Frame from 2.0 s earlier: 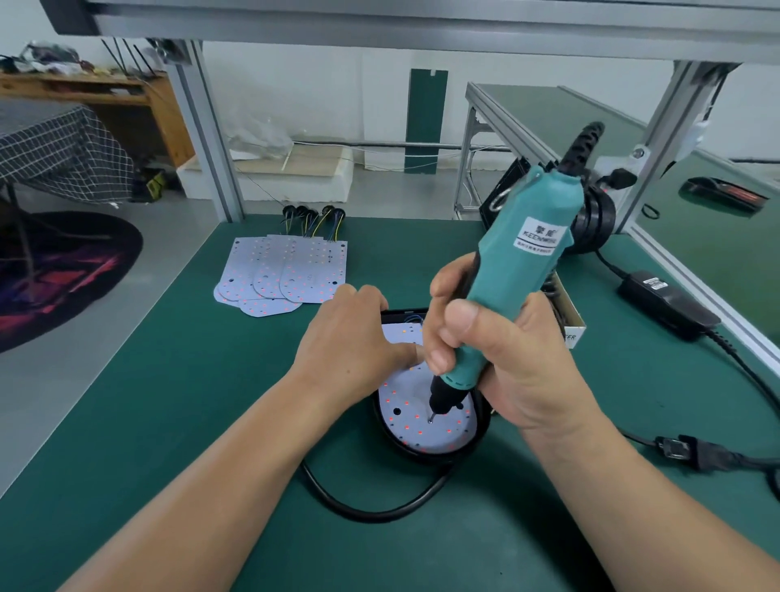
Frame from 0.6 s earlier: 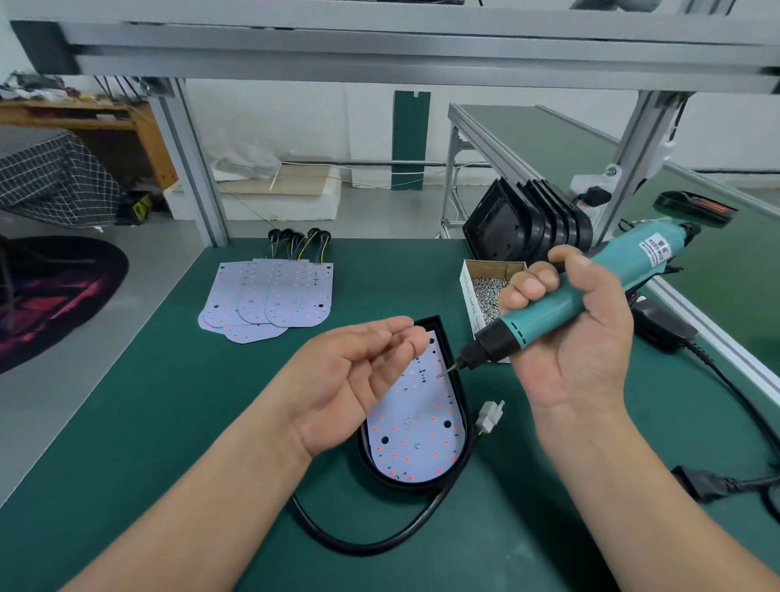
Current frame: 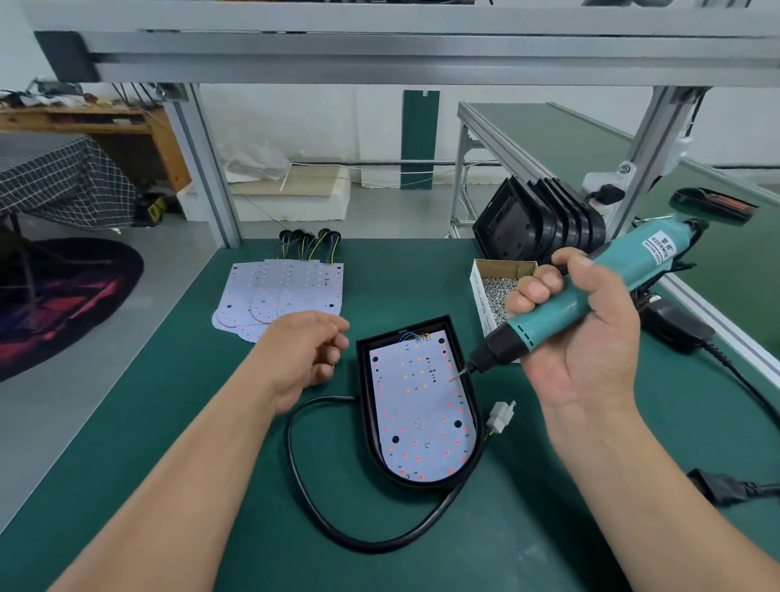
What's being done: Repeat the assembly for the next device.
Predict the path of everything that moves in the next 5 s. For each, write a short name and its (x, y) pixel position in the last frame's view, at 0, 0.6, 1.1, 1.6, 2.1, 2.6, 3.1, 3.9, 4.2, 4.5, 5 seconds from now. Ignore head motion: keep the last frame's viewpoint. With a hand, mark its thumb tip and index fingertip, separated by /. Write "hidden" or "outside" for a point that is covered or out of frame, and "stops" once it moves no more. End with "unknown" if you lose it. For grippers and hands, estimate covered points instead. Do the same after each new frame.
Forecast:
teal electric screwdriver: (581, 297) (579, 296) (593, 290) (596, 289) (599, 284) (600, 286) (601, 284) (580, 295) (598, 289) (591, 285) (570, 275)
black housing with fitted LED panel: (419, 404) (419, 404) (419, 404) (419, 404) (419, 404) (419, 404) (419, 404) (419, 404) (419, 404) (438, 403) (434, 404)
small silver screw: hidden hidden hidden (449, 361) (450, 359) (447, 360) (447, 360) (446, 356) (454, 343) (459, 347) (455, 359)
left hand: (330, 336)/(346, 330) (341, 372)/(343, 361) (395, 340)/(394, 332) (447, 369)/(453, 364) (447, 367)/(453, 361) (444, 366)/(451, 357) (443, 367)/(447, 359) (440, 371)/(440, 346) (408, 342)/(398, 307) (433, 359)/(424, 323) (435, 357)/(427, 328)
right hand: (559, 264)/(558, 265) (555, 267)/(555, 264) (575, 250)/(570, 251) (580, 246)/(578, 252) (575, 249)/(578, 251) (577, 247)/(577, 250) (576, 249)/(580, 251) (571, 248)/(559, 262) (594, 243)/(581, 257) (572, 248)/(570, 259) (531, 252)/(539, 261)

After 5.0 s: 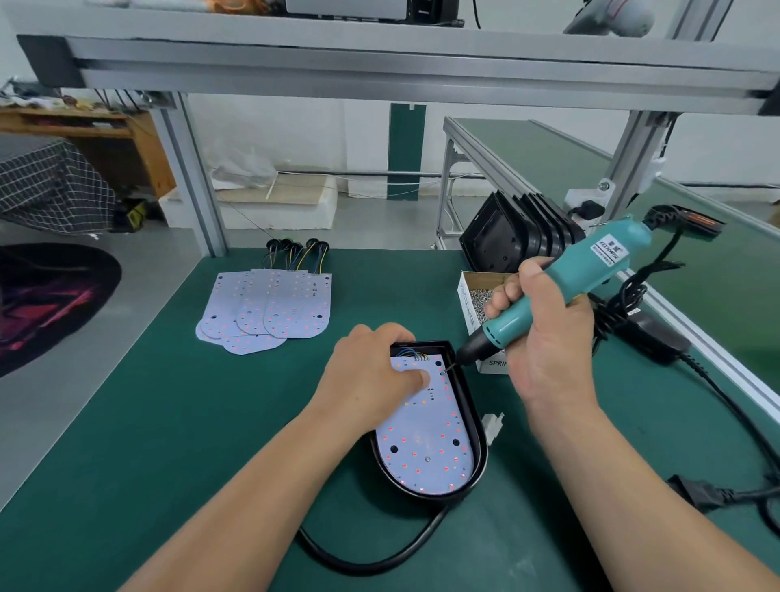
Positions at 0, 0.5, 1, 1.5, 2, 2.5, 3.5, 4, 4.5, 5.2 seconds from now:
teal electric screwdriver: (556, 289) (498, 271) (599, 263) (634, 305) (632, 306) (637, 305) (575, 293) (550, 295) (554, 296) (559, 290)
small silver screw: hidden hidden hidden hidden hidden hidden (416, 348) (422, 356) (423, 362) (422, 364)
left hand: (424, 370)/(416, 339) (428, 369)/(416, 338) (425, 368)/(417, 334) (506, 326)/(509, 327) (489, 329)/(493, 339) (496, 331)/(495, 340) (406, 358)/(405, 340) (410, 364)/(422, 350) (418, 374)/(424, 359) (416, 374)/(425, 347)
right hand: (518, 266)/(526, 275) (448, 268)/(458, 279) (563, 235)/(556, 238) (634, 266)/(624, 276) (624, 270)/(619, 278) (628, 269)/(625, 276) (561, 248)/(560, 256) (539, 252)/(537, 262) (541, 254)/(538, 263) (538, 253)/(531, 260)

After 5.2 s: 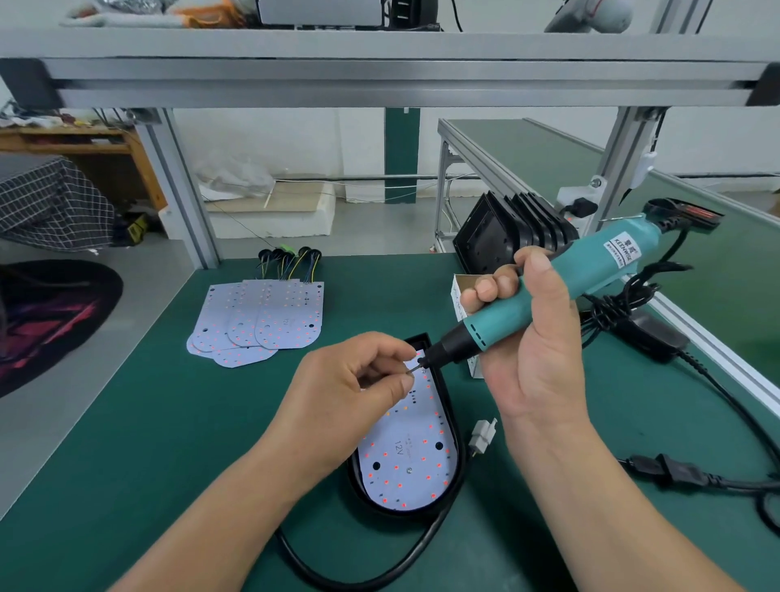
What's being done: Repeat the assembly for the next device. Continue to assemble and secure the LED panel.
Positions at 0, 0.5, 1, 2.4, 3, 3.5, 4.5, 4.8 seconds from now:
teal electric screwdriver: (545, 293) (547, 304) (520, 298) (451, 280) (495, 266) (603, 345) (606, 368) (606, 368)
black housing with fitted LED panel: (406, 427) (406, 427) (429, 437) (423, 439) (424, 437) (422, 431) (425, 426) (428, 435)
small silver screw: (409, 372) (421, 359) (399, 373) (375, 391) hidden hidden hidden hidden
left hand: (404, 383)/(412, 355) (356, 376)/(338, 331) (418, 413)/(382, 348) (416, 407)/(387, 366) (417, 410)/(387, 365) (411, 400)/(386, 351) (410, 392)/(384, 343) (419, 397)/(423, 388)
right hand: (522, 256)/(515, 263) (540, 262)/(533, 276) (494, 265)/(499, 274) (397, 280)/(403, 280) (430, 262)/(427, 251) (574, 315)/(576, 324) (542, 476)/(523, 418) (511, 370)/(514, 367)

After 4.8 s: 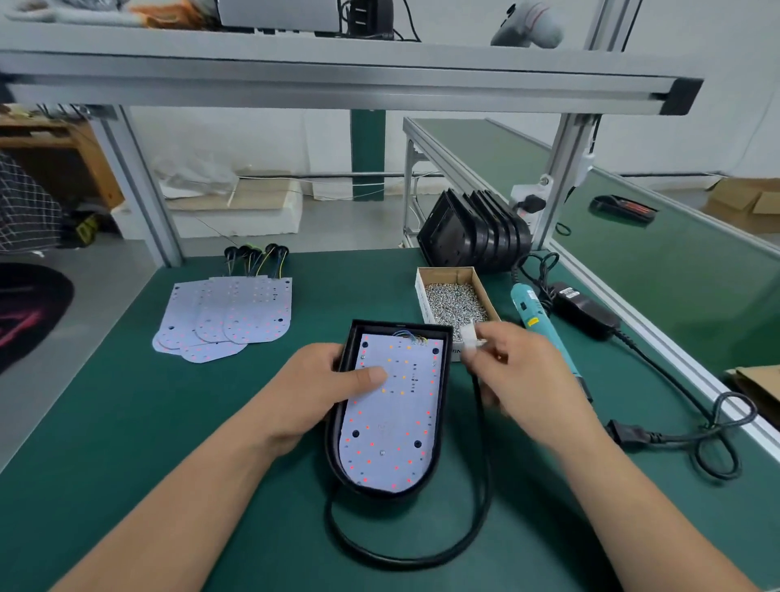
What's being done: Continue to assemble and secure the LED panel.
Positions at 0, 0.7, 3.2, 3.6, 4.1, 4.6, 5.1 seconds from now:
empty black plastic housing: (444, 231) (444, 231) (444, 231) (439, 231) (445, 230) (441, 215) (452, 204)
left hand: (385, 379)/(388, 372) (386, 359)/(403, 356) unknown
right hand: (467, 352)/(470, 349) (470, 316)/(473, 295) unknown

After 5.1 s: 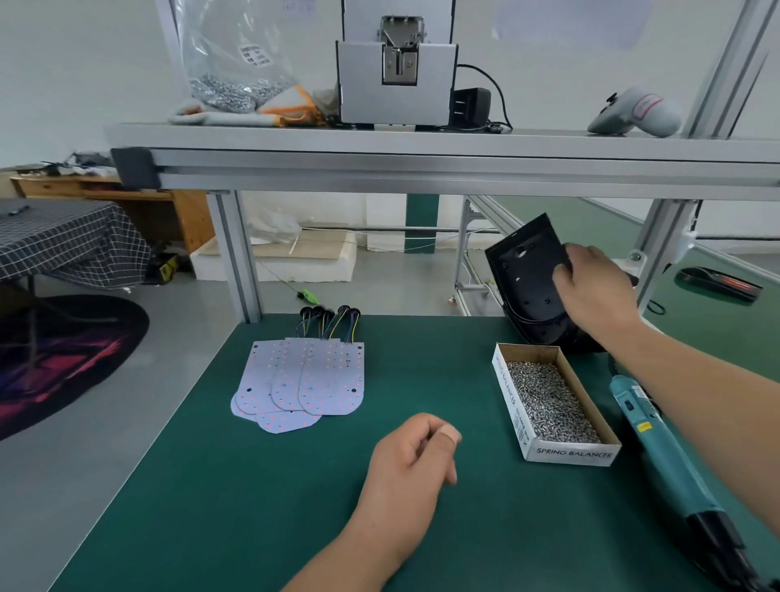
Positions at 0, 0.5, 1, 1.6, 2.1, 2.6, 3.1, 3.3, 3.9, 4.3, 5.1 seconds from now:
empty black plastic housing: (534, 277) (468, 496) (487, 521) (500, 549) stops
white LED panel with cable: (331, 377) (331, 377) (331, 377) (345, 356) (415, 417) (466, 436) (375, 462) (433, 493) (254, 471) outside (334, 554)
left hand: (452, 431)/(457, 452) (415, 420)/(417, 404) (444, 450)/(451, 440) (400, 409)/(405, 405) (449, 425)/(417, 345) (449, 403)/(427, 414) (321, 337)/(334, 348) (376, 367)/(384, 371) (289, 340)/(301, 357) (439, 415)/(448, 435) (372, 396)/(363, 382)
right hand: (568, 266)/(570, 269) (497, 488)/(496, 420) (379, 326)/(386, 337) (380, 299)/(386, 303) (451, 384)/(463, 406) (493, 375)/(495, 331) (421, 384)/(420, 387) (406, 402)/(430, 427) (503, 382)/(491, 371) (464, 387)/(454, 357) (502, 377)/(496, 372)

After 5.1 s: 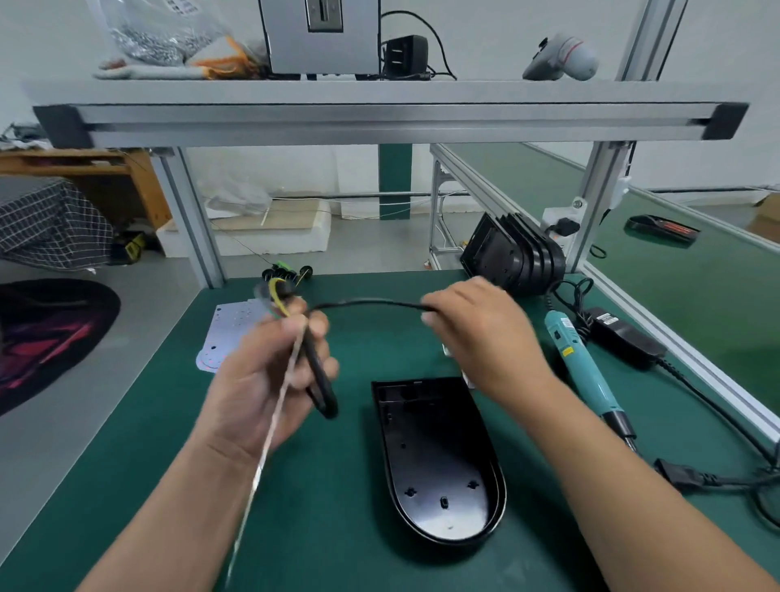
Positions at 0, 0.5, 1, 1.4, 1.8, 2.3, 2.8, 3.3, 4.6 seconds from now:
empty black plastic housing: (439, 460) (439, 460) (439, 460) (439, 460) (439, 460) (439, 460) (492, 479) (454, 423) (439, 385)
white LED panel with cable: (268, 446) (241, 481) (364, 439) (402, 432) (408, 457) (417, 456) (417, 452) (387, 449) (405, 451)
left hand: (302, 324)/(302, 317) (321, 339)/(316, 332) (346, 337)/(348, 318) (365, 343)/(371, 346) (374, 373)/(361, 382) (383, 372)/(387, 381) (382, 361)/(390, 354) (359, 355)/(368, 344) (380, 364)/(367, 308)
right hand: (439, 312)/(434, 309) (400, 343)/(401, 333) (432, 323)/(439, 340) (443, 317)/(444, 340) (428, 379)/(443, 365) (438, 384)/(451, 370) (422, 385)/(426, 379) (440, 386)/(413, 363) (457, 347)/(431, 327)

